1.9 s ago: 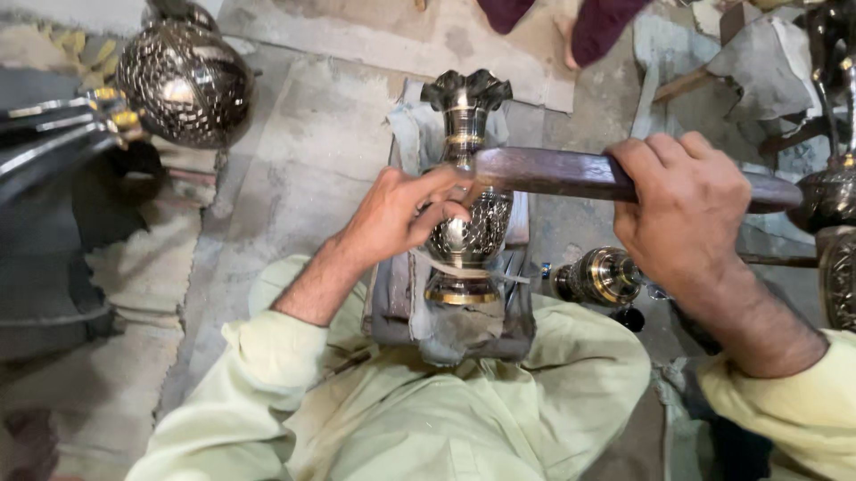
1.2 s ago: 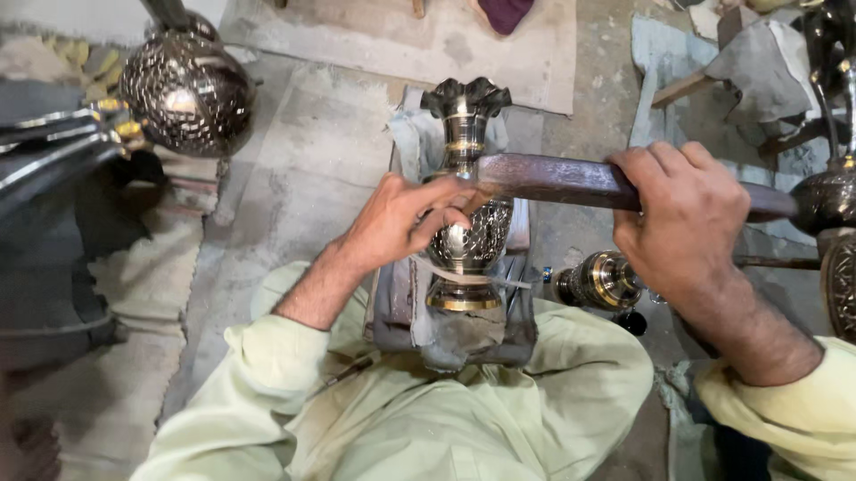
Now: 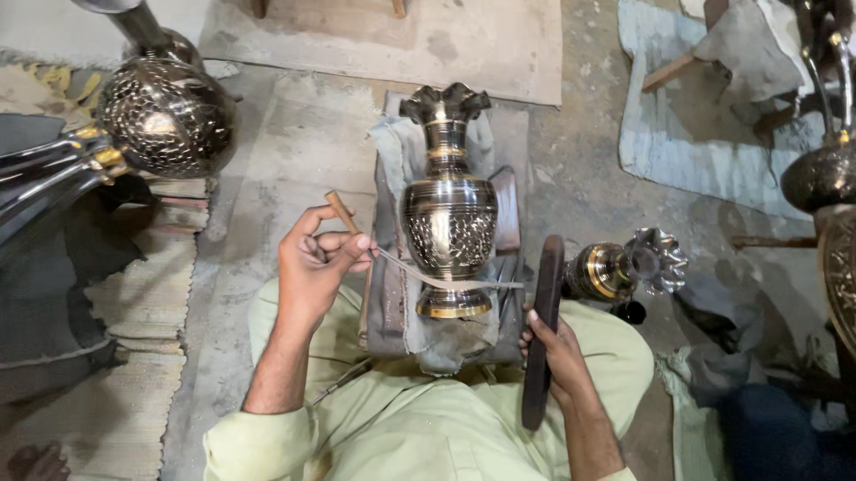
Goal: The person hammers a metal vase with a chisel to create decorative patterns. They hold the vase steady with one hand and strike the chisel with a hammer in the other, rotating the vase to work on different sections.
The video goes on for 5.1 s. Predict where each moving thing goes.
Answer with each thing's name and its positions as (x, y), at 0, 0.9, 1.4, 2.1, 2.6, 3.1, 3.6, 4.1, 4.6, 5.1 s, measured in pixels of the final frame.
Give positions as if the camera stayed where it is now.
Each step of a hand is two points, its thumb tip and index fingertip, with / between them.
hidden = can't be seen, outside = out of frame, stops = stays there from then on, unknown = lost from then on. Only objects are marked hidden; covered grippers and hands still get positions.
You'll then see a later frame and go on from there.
dark wooden striking bar: (542, 331) (524, 326) (541, 298) (548, 261) (594, 224) (620, 225) (597, 241) (609, 241) (606, 233) (591, 242)
wooden-handled chisel: (350, 224) (397, 226) (405, 213) (482, 202) (489, 198) (491, 203) (495, 208) (493, 208) (492, 203) (477, 197)
left hand: (363, 237)/(351, 214) (414, 248)/(400, 221) (418, 227)/(402, 195) (480, 222)/(501, 183) (471, 216)/(493, 187) (478, 220)/(494, 191) (479, 222)/(505, 195) (482, 226)/(503, 196) (479, 222)/(501, 187) (457, 214)/(478, 181)
right hand: (530, 315)/(528, 316) (510, 323)/(503, 317) (528, 307)/(513, 289) (530, 285)/(530, 261) (584, 239)/(598, 210) (590, 239)/(610, 217) (587, 248)/(608, 224) (589, 260)/(612, 238) (597, 249)/(620, 221) (567, 252)/(588, 238)

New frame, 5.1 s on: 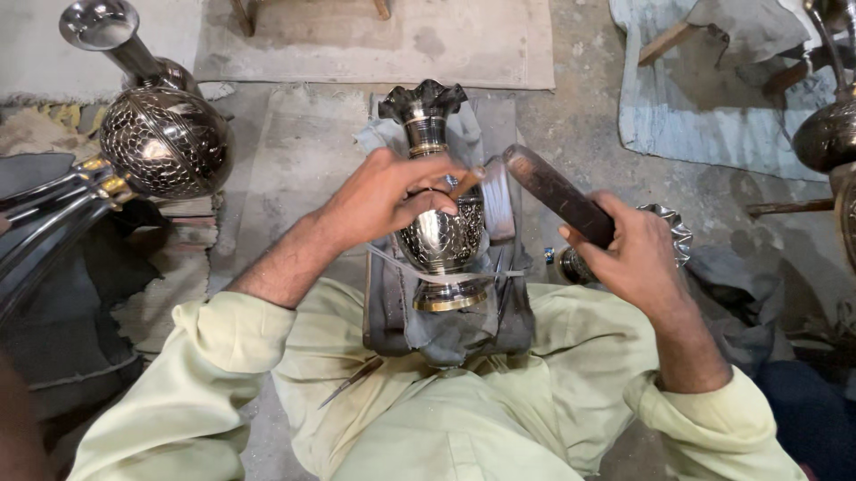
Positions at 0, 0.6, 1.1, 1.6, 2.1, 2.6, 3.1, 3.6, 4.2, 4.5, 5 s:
dark wooden striking bar: (588, 218) (592, 184) (596, 187) (619, 192) (651, 175) (583, 212) (555, 130) (558, 118) (561, 112) (567, 126) (552, 215)
wooden-handled chisel: (461, 187) (465, 189) (466, 192) (466, 203) (462, 198) (424, 172) (417, 178) (415, 174) (414, 171) (420, 173) (435, 160)
left hand: (444, 206)/(461, 171) (432, 204)/(462, 178) (434, 204)/(470, 179) (442, 201)/(474, 185) (441, 204)/(467, 184) (425, 196)/(426, 158) (413, 196)/(416, 160) (409, 195)/(415, 153) (406, 192)/(412, 151) (409, 196)/(417, 159) (439, 189)/(436, 146)
right hand: (565, 231)/(586, 213) (587, 198)/(594, 166) (591, 199)/(603, 171) (593, 204)/(612, 181) (601, 192)/(623, 172) (565, 233)/(578, 208) (552, 155)/(559, 124) (565, 147)/(552, 105) (562, 133)/(567, 95) (569, 146)/(554, 107) (542, 230)/(528, 208)

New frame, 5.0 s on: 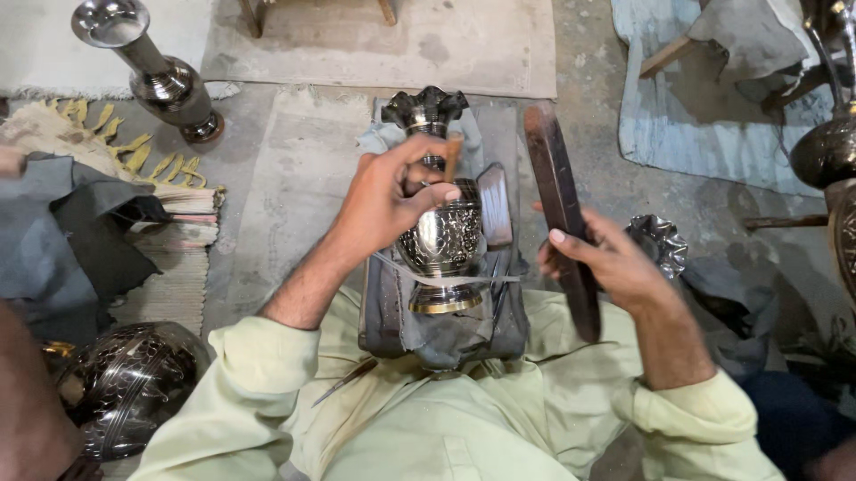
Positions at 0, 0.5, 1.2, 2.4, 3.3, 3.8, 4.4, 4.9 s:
dark wooden striking bar: (562, 223) (580, 201) (590, 184) (593, 211) (588, 173) (607, 151) (618, 160) (636, 147)
wooden-handled chisel: (451, 164) (485, 183) (486, 182) (472, 176) (470, 187) (470, 191) (474, 198) (471, 190)
left hand: (453, 193)/(452, 151) (478, 207)/(480, 168) (476, 207)/(484, 170) (460, 202)/(470, 166) (467, 210)/(462, 179) (465, 211)/(467, 177) (459, 214)/(478, 182) (461, 215)/(465, 178)
right hand: (552, 238)/(537, 216) (553, 225)/(562, 212) (575, 205)/(587, 186) (576, 224)/(585, 200) (577, 187)/(597, 173) (577, 181)/(598, 163) (581, 193)/(603, 179) (597, 183)/(617, 170)

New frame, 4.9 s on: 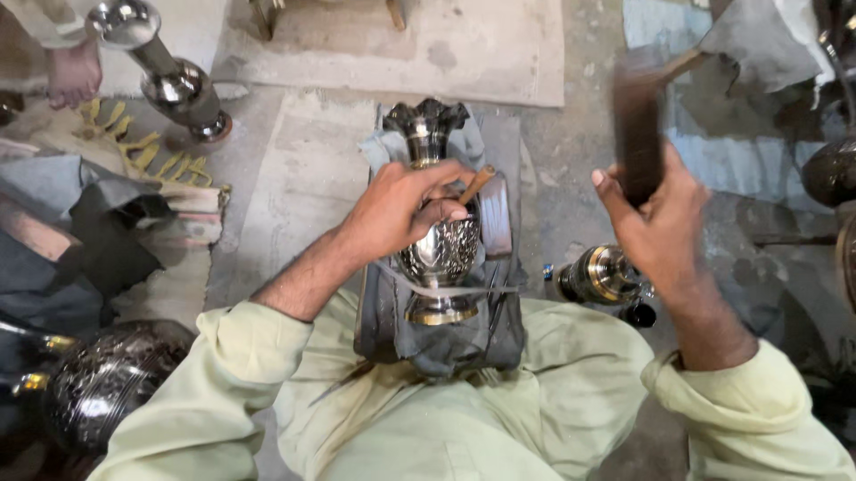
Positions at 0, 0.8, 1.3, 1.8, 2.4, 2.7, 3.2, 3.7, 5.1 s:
dark wooden striking bar: (639, 147) (517, 316) (550, 287) (584, 174) (589, 142) (603, 178) (611, 158) (609, 141) (577, 153)
wooden-handled chisel: (472, 188) (363, 224) (460, 202) (465, 207) (464, 209) (467, 207) (469, 205) (467, 198) (444, 213)
left hand: (462, 213)/(467, 176) (382, 244)/(371, 219) (462, 226)/(459, 189) (467, 226)/(461, 189) (463, 228)/(460, 193) (457, 231)/(460, 196) (458, 226)/(461, 191) (464, 223)/(462, 187) (440, 234)/(440, 198)
right hand: (599, 183)/(620, 169) (493, 326)/(497, 319) (532, 307)/(531, 286) (588, 186)/(598, 168) (577, 177)/(602, 166) (585, 184)/(596, 170) (603, 183)/(620, 164) (607, 177)/(606, 147) (583, 185)/(585, 162)

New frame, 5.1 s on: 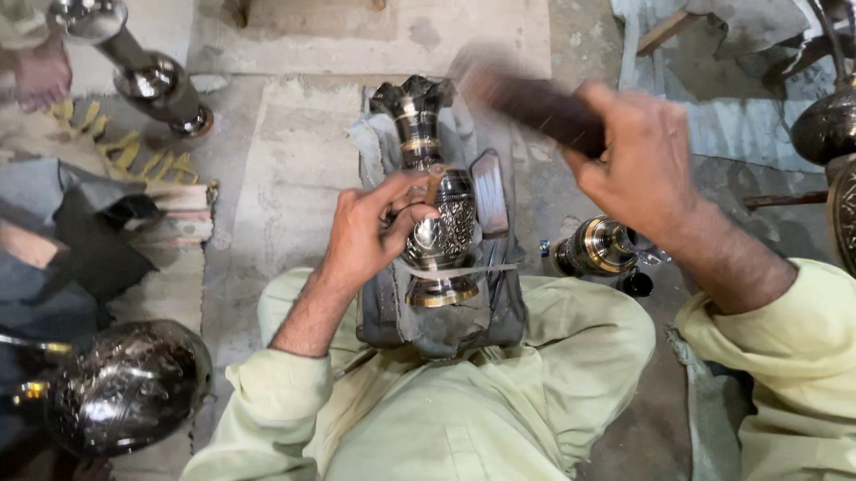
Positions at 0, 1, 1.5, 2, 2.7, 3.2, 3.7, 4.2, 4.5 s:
dark wooden striking bar: (564, 118) (574, 131) (562, 109) (534, 140) (525, 107) (560, 130) (563, 134) (563, 111) (519, 84)
wooden-handled chisel: (432, 188) (436, 189) (428, 183) (409, 191) (411, 197) (417, 194) (419, 195) (408, 188) (410, 187)
left hand: (429, 211)/(426, 173) (426, 208)/(433, 173) (430, 207)/(425, 169) (416, 211)/(405, 176) (412, 215)/(406, 180) (410, 218)/(409, 185) (409, 213)/(413, 180) (411, 206)/(402, 172) (412, 209)/(404, 172)
right hand: (572, 150)/(573, 126) (581, 157)/(585, 122) (575, 146)/(570, 112) (527, 164)/(531, 129) (542, 139)/(538, 99) (553, 144)/(543, 115) (562, 146)/(552, 119) (549, 124)/(532, 88) (539, 122)/(523, 85)

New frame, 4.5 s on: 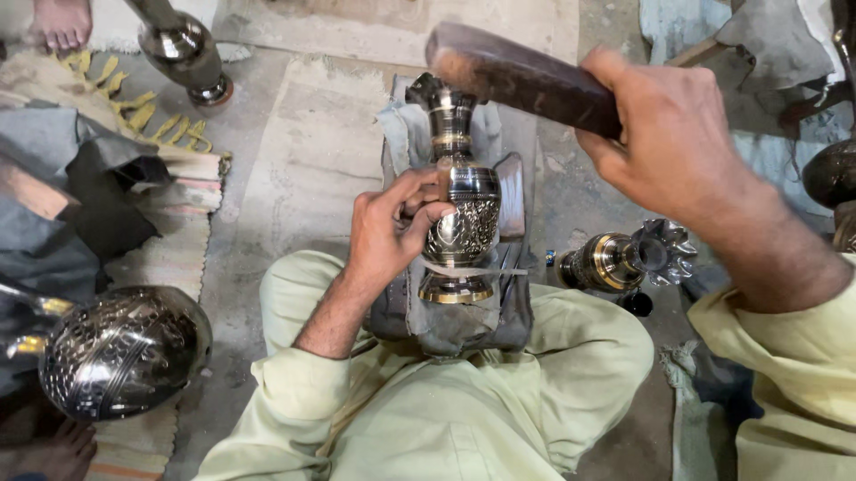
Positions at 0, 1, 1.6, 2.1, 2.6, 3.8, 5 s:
dark wooden striking bar: (575, 96) (527, 307) (534, 316) (546, 289) (608, 211) (623, 210) (622, 194)
wooden-handled chisel: (444, 186) (527, 289) (466, 198) (508, 187) (507, 190) (507, 195) (509, 186)
left hand: (443, 208)/(441, 169) (524, 306)/(534, 278) (476, 230)/(472, 195) (500, 213)/(510, 173) (497, 213)/(505, 178) (497, 212)/(513, 177) (497, 210)/(506, 174)
right hand: (588, 137)/(580, 98) (506, 310)/(507, 307) (521, 313)/(513, 299) (529, 304)/(526, 278) (578, 236)/(593, 220) (597, 228)/(618, 207) (614, 219)/(634, 189)

